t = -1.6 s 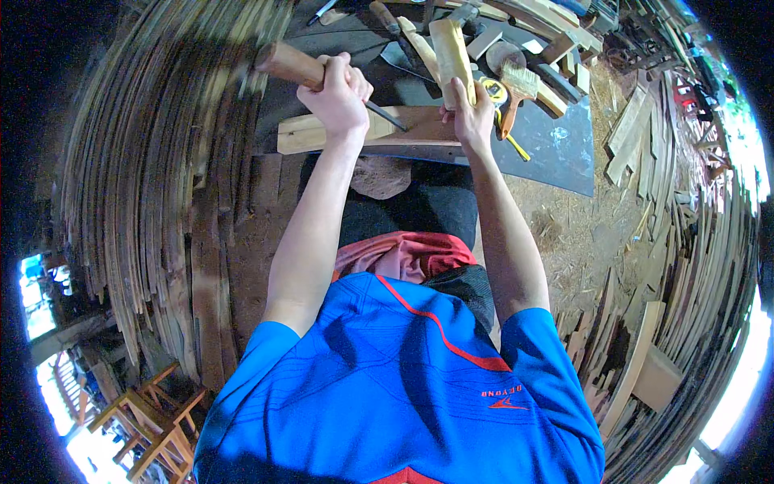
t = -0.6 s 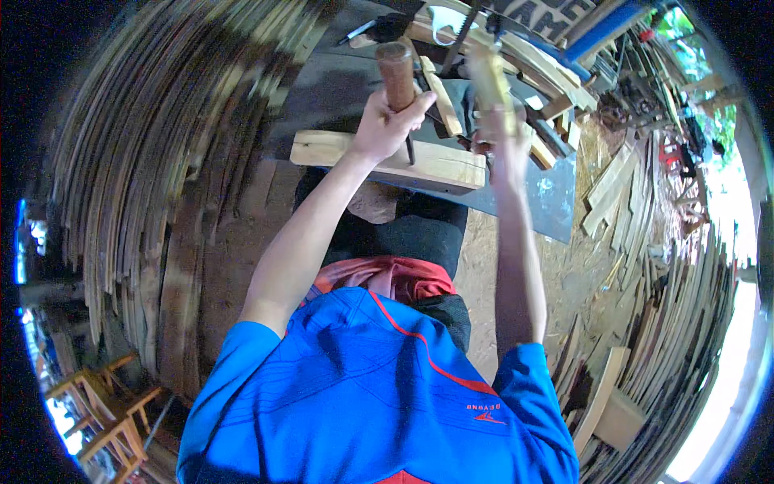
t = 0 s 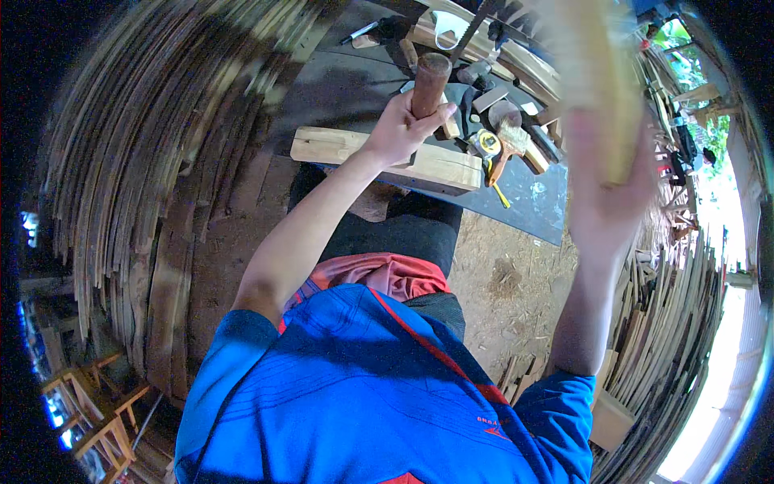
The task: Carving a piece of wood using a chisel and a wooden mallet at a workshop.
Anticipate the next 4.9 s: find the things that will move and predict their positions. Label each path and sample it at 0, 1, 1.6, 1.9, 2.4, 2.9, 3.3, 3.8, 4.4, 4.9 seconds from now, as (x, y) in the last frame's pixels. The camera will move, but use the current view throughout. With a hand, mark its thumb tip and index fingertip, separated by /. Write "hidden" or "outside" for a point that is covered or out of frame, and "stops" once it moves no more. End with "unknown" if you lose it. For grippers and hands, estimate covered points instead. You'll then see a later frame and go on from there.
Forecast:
chisel with brown wooden handle: (426, 99) (358, 100) (376, 83) (356, 97) (373, 103) (408, 104) (435, 93) (454, 106) (444, 98) (407, 71)
pale wooden block mallet: (595, 85) (462, 111) (457, 115) (457, 113) (454, 114) (458, 112) (580, 61) (590, 75) (538, 74) (456, 112)
left hand: (454, 113)/(439, 119) (381, 78)/(367, 108) (400, 65)/(385, 82) (376, 75)/(366, 95) (401, 89)/(391, 105) (436, 106)/(423, 110) (460, 112)/(450, 81) (472, 126)/(460, 95) (463, 119)/(453, 96) (437, 66)/(428, 82)
right hand: (558, 119)/(583, 91) (462, 130)/(453, 133) (459, 130)/(452, 136) (460, 130)/(456, 134) (457, 128)/(451, 134) (461, 127)/(450, 131) (583, 100)/(581, 86) (607, 136)/(619, 110) (547, 113)/(551, 104) (461, 126)/(453, 132)

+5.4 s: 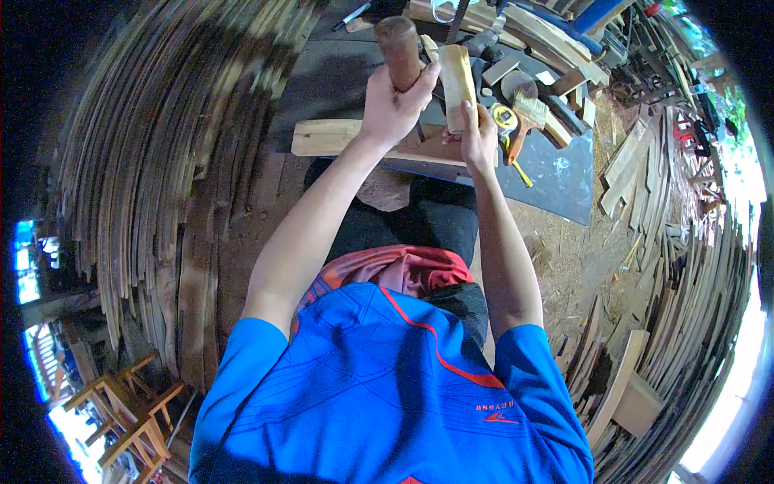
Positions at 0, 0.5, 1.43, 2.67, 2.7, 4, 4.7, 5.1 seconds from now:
chisel with brown wooden handle: (406, 73) (402, 73) (391, 74) (413, 79) (411, 79) (420, 84) (445, 78) (450, 73)
pale wooden block mallet: (458, 88) (458, 86) (456, 87) (460, 86) (457, 86) (493, 54) (528, 71) (663, 36)
left hand: (435, 72)/(424, 85) (435, 76)/(422, 91) (420, 67)/(409, 88) (440, 85)/(432, 95) (440, 86)/(432, 96) (450, 93)/(439, 100) (466, 95)/(462, 93) (476, 92)/(467, 89)
right hand: (466, 102)/(457, 110) (465, 102)/(459, 108) (465, 100)/(456, 107) (465, 100)/(458, 105) (463, 99)/(456, 106) (490, 82)/(495, 80) (559, 142)/(585, 114) (577, 127)/(592, 100)

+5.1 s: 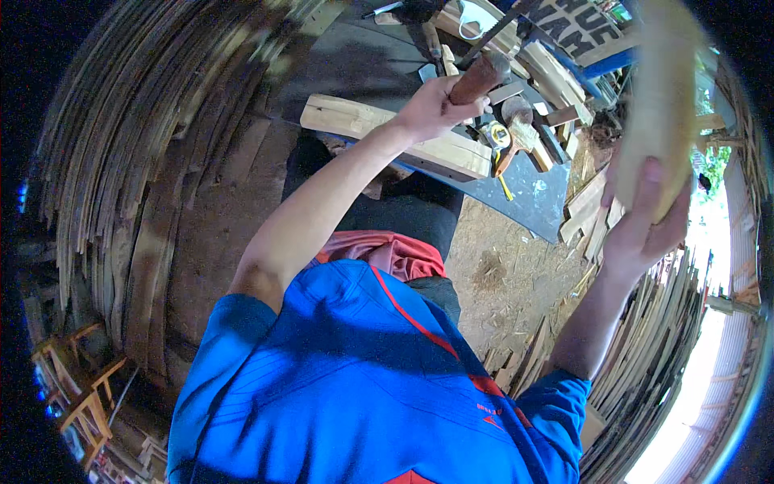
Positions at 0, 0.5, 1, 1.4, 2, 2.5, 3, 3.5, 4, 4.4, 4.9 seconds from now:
chisel with brown wooden handle: (467, 88) (448, 97) (341, 113) (377, 71) (403, 71) (412, 65) (422, 73) (432, 79) (403, 73) stops
pale wooden block mallet: (660, 103) (515, 93) (486, 112) stops
left hand: (487, 110)/(477, 105) (468, 104)/(452, 112) (357, 97)/(349, 112) (401, 56)/(388, 77) (434, 70)/(421, 77) (447, 67)/(431, 78) (455, 78)/(438, 90) (459, 87)/(450, 102) (431, 69)/(407, 82) (417, 67)/(402, 77) (427, 66)/(419, 69)
right hand: (578, 154)/(592, 137) (499, 113)/(499, 113) (471, 124)/(474, 133) (473, 124)/(476, 133) (480, 130)/(480, 133) (479, 127)/(480, 132) (478, 125)/(479, 132) (481, 126)/(487, 129) (480, 126)/(481, 133) stops

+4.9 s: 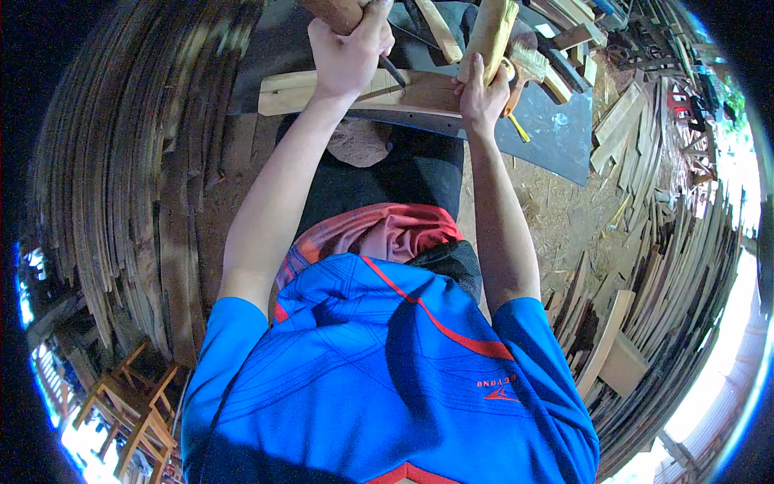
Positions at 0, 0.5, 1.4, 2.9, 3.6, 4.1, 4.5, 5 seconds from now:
chisel with brown wooden handle: (351, 22) (355, 21) (398, 13) (440, 24) (401, 7) (354, 5) (353, 8) (370, 11)
pale wooden block mallet: (489, 39) (486, 37) (534, 7) hidden outside (476, 45) (480, 63) (482, 64)
left hand: (381, 2)/(370, 8) (376, 1)/(361, 16) (435, 17)/(422, 36) (465, 33)/(456, 36) (440, 16)/(431, 31) outside/(383, 11) outside/(380, 12) outside/(393, 25)
right hand: (475, 58)/(481, 63) (472, 56)/(478, 63) (536, 33)/(534, 31) (648, 34)/outside outside (484, 59)/(473, 66) (488, 77)/(474, 82) (489, 80)/(476, 85)

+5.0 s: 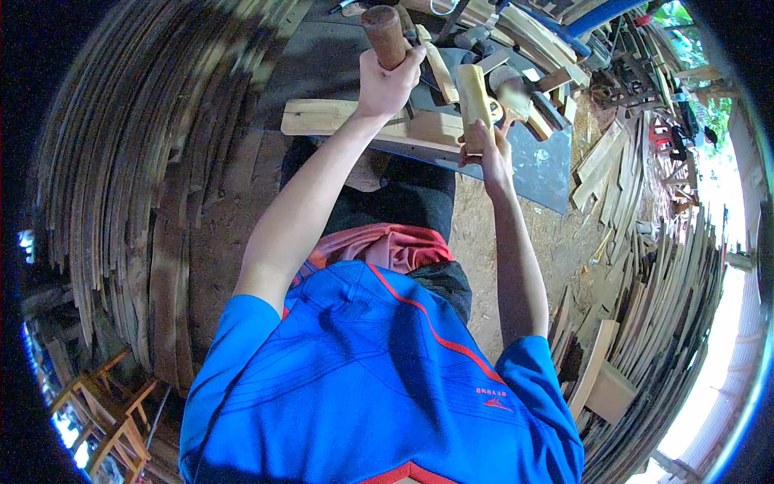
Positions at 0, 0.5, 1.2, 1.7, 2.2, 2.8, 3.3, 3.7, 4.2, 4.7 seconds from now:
chisel with brown wooden handle: (392, 56) (390, 56) (395, 58) (369, 67) (360, 64) (359, 63) (375, 62) (415, 61) (454, 62) (462, 62)
pale wooden block mallet: (475, 106) (475, 108) (458, 87) (459, 91) (456, 86) (453, 88) (452, 88) (452, 86) (555, 42) (672, 27)
left hand: (424, 49)/(409, 70) (421, 48)/(407, 68) (426, 54)/(411, 68) (397, 54)/(382, 71) (385, 48)/(372, 68) (387, 48)/(371, 69) (406, 52)/(387, 73) (448, 67)/(430, 81) (477, 75)/(460, 81) (484, 77)/(469, 83)
right hand: (481, 121)/(470, 125) (480, 124)/(469, 129) (463, 104)/(456, 111) (461, 106)/(455, 108) (454, 103)/(455, 108) (453, 103)/(453, 108) (452, 104)/(453, 108) (454, 101)/(448, 107) (558, 79)/(557, 71) (658, 91)/(670, 80)

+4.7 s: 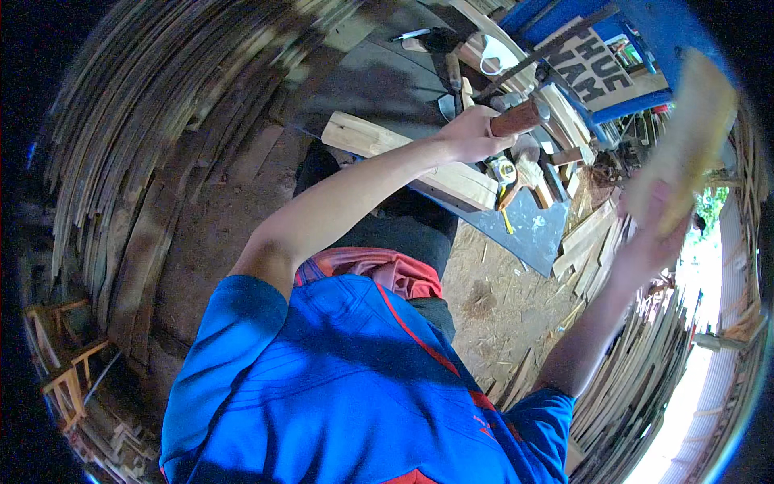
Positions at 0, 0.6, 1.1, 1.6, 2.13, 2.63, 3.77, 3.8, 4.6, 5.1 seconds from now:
chisel with brown wooden handle: (502, 125) (500, 121) (499, 124) (458, 93) (459, 91) (461, 108) (470, 114) (477, 117) (341, 99) (434, 77)
pale wooden block mallet: (685, 139) (675, 151) (617, 122) (497, 141) (484, 146) (485, 145) (649, 151) (626, 143) (493, 137) (488, 138)
left hand: (517, 143)/(501, 144) (510, 141)/(491, 144) (513, 144)/(495, 146) (484, 100)/(469, 108) (486, 100)/(476, 110) (487, 115)/(469, 127) (491, 129)/(479, 138) (492, 133)/(479, 141) (342, 64)/(337, 86) (451, 54)/(434, 76)
right hand: (658, 188)/(670, 179) (679, 190)/(663, 172) (598, 166)/(599, 171) (497, 159)/(484, 158) (484, 160)/(473, 162) (483, 159)/(475, 162) (604, 161)/(625, 160) (620, 165)/(636, 165) (489, 153)/(481, 154) (486, 152)/(477, 156)

